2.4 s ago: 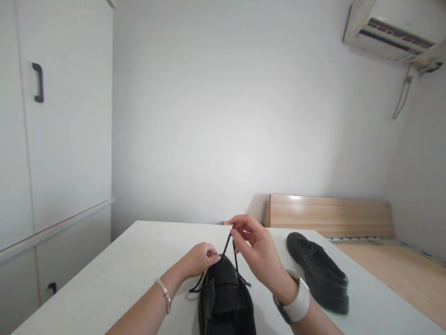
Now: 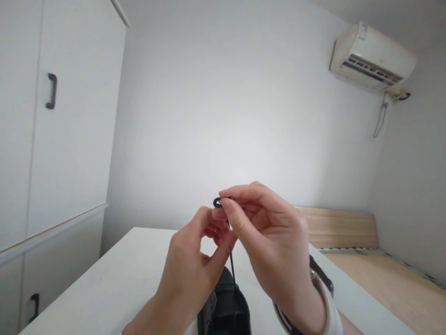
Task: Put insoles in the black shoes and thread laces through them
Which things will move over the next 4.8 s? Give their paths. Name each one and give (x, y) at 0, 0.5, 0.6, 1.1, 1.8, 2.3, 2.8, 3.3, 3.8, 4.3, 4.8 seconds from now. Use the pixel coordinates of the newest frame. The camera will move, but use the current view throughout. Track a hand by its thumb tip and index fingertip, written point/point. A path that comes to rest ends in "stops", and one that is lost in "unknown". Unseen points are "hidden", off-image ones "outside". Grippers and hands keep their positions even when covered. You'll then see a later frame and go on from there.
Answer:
black shoelace: (230, 244) (231, 245) (230, 250) (226, 285) (224, 284) (225, 286) (227, 287) (229, 285) (225, 288) (232, 281) (251, 263)
left hand: (236, 227)/(229, 227) (233, 229)/(230, 232) (235, 226)/(230, 223) (162, 228)/(163, 230) (161, 247)/(162, 244) (214, 292)/(210, 303) (213, 291)/(212, 300) (219, 294)/(222, 291) (208, 298)/(220, 304) (225, 266)/(233, 276) (244, 230)/(245, 237)
right hand: (223, 202)/(220, 200) (253, 206)/(250, 206) (260, 205)/(257, 206) (308, 242)/(303, 243) (284, 256)/(279, 257) (242, 290)/(242, 296) (244, 289)/(242, 297) (244, 289)/(242, 298) (241, 303)/(232, 302) (240, 271)/(232, 274) (259, 226)/(255, 226)

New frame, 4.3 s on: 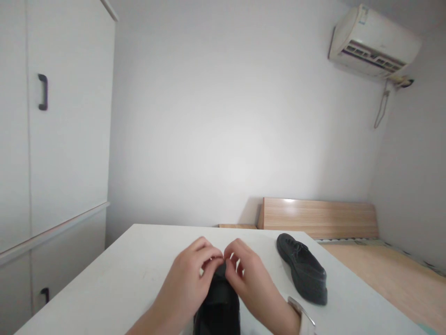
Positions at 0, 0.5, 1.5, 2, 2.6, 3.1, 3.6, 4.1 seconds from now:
black shoelace: (223, 270) (234, 251) (222, 278) (220, 280) (220, 281) (220, 281) (220, 283) (229, 278)
left hand: (216, 256)/(224, 266) (229, 221)/(230, 228) (179, 226)/(182, 229) (191, 273)/(195, 282) (200, 288)/(207, 297) (202, 288)/(211, 293) (204, 290)/(221, 293) (218, 246)/(223, 255)
right hand: (231, 261)/(224, 263) (243, 216)/(239, 216) (283, 240)/(280, 246) (251, 282)/(248, 290) (241, 288)/(240, 299) (239, 288)/(231, 296) (242, 301)/(227, 299) (238, 253)/(233, 260)

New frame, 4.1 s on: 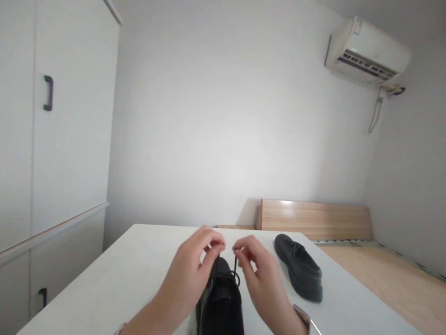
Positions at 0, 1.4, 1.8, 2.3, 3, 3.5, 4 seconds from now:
black shoelace: (231, 273) (225, 285) (224, 289) (223, 287) (224, 289) (226, 284) (224, 282)
black leather shoe: (220, 300) (220, 300) (220, 300) (221, 298) (222, 299) (220, 290) (220, 290)
left hand: (221, 244)/(225, 252) (191, 247)/(190, 252) (204, 290)/(207, 298) (202, 297)/(208, 306) (206, 305)/(225, 299) (223, 256)/(224, 269) (239, 268)/(235, 278)
right hand: (238, 251)/(234, 257) (272, 260)/(268, 264) (245, 291)/(247, 300) (245, 295)/(238, 303) (245, 314)/(226, 305) (240, 260)/(236, 267) (224, 255)/(227, 259)

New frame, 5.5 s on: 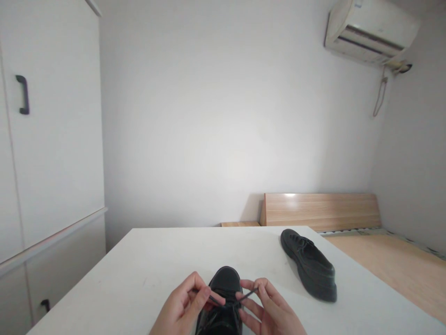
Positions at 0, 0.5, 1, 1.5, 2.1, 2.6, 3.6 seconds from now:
black shoelace: (231, 301) (225, 292) (221, 284) (227, 280) (231, 294) (221, 303) (224, 303)
left hand: (212, 283)/(212, 301) (216, 265)/(213, 283) (220, 273)/(215, 281) (227, 287)/(226, 293) (229, 303)/(233, 306) (210, 304)/(222, 308) (216, 310)/(217, 320)
right hand: (257, 280)/(253, 286) (247, 265)/(246, 276) (223, 286)/(224, 295) (233, 269)/(232, 279) (247, 264)/(230, 283) (221, 290)/(218, 297) (238, 291)/(235, 295)

